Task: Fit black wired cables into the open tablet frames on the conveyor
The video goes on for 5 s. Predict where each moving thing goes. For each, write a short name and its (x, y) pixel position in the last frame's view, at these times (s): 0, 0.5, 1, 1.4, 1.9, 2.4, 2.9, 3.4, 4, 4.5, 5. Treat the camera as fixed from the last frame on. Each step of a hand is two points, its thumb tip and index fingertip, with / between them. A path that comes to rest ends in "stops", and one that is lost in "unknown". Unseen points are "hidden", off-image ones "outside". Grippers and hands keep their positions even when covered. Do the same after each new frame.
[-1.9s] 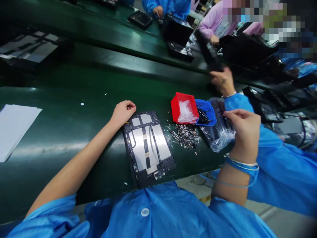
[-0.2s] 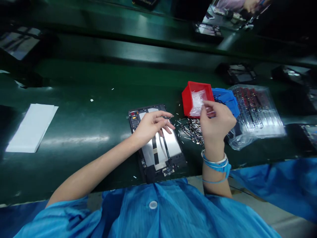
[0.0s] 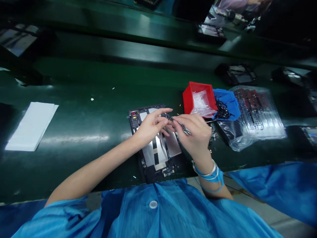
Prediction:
thin black cable: (169, 119) (169, 123) (171, 121) (160, 124) (140, 142) (140, 141) (141, 139) (141, 139) (142, 136) (142, 133) (141, 133)
left hand: (169, 120)/(174, 111) (167, 129)/(174, 108) (168, 127)/(171, 106) (146, 128)/(149, 108) (132, 161)/(137, 148) (132, 160)/(138, 148) (140, 161)/(140, 147) (142, 161)/(142, 146) (144, 162)/(144, 149) (144, 162)/(144, 149) (148, 162)/(147, 148)
right hand: (179, 118)/(174, 118) (170, 125)/(166, 126) (185, 115)/(179, 111) (167, 122)/(165, 123) (141, 142)/(141, 143) (143, 141)/(141, 141) (142, 137)/(143, 138) (144, 136)/(144, 137) (145, 135)/(144, 135) (144, 132)/(144, 134) (145, 132)/(145, 133)

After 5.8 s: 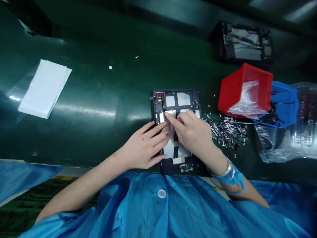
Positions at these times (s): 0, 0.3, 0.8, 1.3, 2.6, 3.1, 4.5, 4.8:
open black tablet frame: (178, 131) (178, 131) (178, 131) (178, 131) (181, 122) (182, 93) outside outside
open black tablet frame: (245, 44) (245, 44) (245, 44) (245, 44) (245, 44) (245, 44) (245, 44) outside
left hand: (167, 154)/(170, 137) (167, 157)/(172, 139) (171, 149)/(171, 129) (170, 150)/(169, 129) (165, 153)/(160, 133) (169, 165)/(173, 146) unknown
right hand: (175, 122)/(164, 115) (198, 122)/(187, 111) (169, 110)/(166, 108) (168, 111)/(172, 112) (207, 142)/(209, 121) (210, 133)/(195, 108) (214, 117)/(203, 108) (210, 124)/(196, 119)

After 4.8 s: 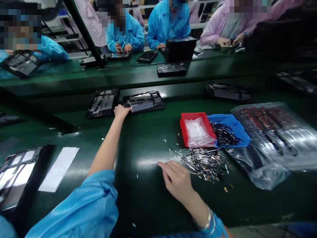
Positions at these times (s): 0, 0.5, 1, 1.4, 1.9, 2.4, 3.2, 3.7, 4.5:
open black tablet frame: (143, 102) (151, 125) (155, 196) (153, 186) (153, 179) stops
thin black cable: hidden hidden hidden (217, 153) (229, 165) (172, 164) (158, 155) (159, 159) (142, 168)
left hand: (129, 104)/(124, 103) (136, 127)/(134, 126) outside (144, 139)/(145, 136) (147, 140)/(149, 140) (167, 168)/(171, 166) (161, 160)/(163, 153) (159, 164)/(167, 149) (122, 175)/(126, 164)
right hand: (166, 166)/(157, 164) (173, 165)/(163, 163) (188, 168)/(179, 159) (219, 151)/(219, 154) (230, 164)/(232, 170) (175, 160)/(178, 165) (193, 140)/(188, 137) (163, 158)/(159, 161) (138, 173)/(139, 173)

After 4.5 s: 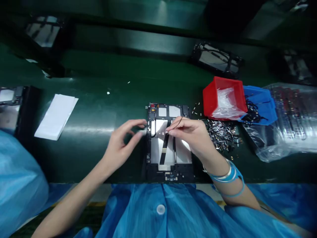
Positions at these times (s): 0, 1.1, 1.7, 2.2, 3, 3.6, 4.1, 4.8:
open black tablet frame: (170, 143) (170, 143) (170, 143) (170, 143) (170, 143) (170, 143) (170, 143) (121, 82)
thin black cable: (172, 127) (155, 133) (155, 133) (155, 133) (156, 128) (156, 129) (156, 131) (99, 68)
left hand: (145, 132)/(148, 121) (142, 154)/(146, 142) (146, 154)/(149, 141) (152, 156)/(154, 139) (154, 156)/(156, 138) (154, 156)/(156, 138) (147, 158)/(150, 141) (96, 110)/(86, 95)
right hand: (166, 131)/(167, 132) (153, 134)/(157, 137) (155, 134)/(159, 136) (157, 131)/(160, 133) (159, 118)/(159, 118) (161, 138)/(156, 131) (171, 134)/(165, 125) (174, 96)/(172, 86)

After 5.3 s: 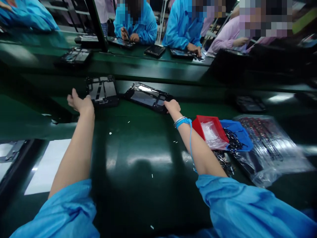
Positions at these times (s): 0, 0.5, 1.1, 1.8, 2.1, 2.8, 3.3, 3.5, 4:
open black tablet frame: (148, 97) (142, 97) (165, 198) (169, 203) stops
thin black cable: hidden hidden hidden (190, 154) (196, 162) (201, 160) (197, 163) (200, 163) (203, 160)
right hand: (164, 102)/(166, 105) (159, 105)/(158, 108) (227, 165)/(223, 164) (194, 155)/(192, 155) (200, 165)/(197, 166) (207, 160)/(202, 160) (203, 163)/(197, 164) (206, 160)/(200, 160) (209, 159)/(203, 161)

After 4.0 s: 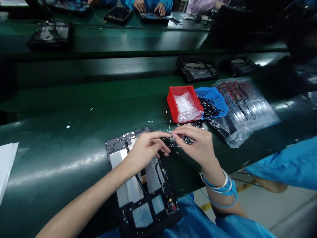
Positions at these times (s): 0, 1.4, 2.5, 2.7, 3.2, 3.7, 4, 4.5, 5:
open black tablet frame: (142, 181) (142, 181) (144, 177) (129, 189) (116, 184) (152, 161) (146, 162) stops
thin black cable: (171, 135) (162, 158) (138, 119) (144, 126) (195, 156) (149, 182) (131, 169) stops
left hand: (162, 146)/(173, 138) (161, 157)/(172, 132) outside outside/(107, 237) (87, 158)/(93, 149) (136, 128)/(138, 120) (109, 191)/(114, 178) (117, 194)/(125, 179) (116, 193)/(125, 178)
right hand: (176, 133)/(171, 136) (160, 155)/(165, 157) (135, 120)/(141, 124) (138, 127)/(145, 130) (191, 152)/(194, 153) (145, 188)/(153, 185) (130, 170)/(135, 172) (131, 164)/(135, 165) (131, 164)/(134, 166)

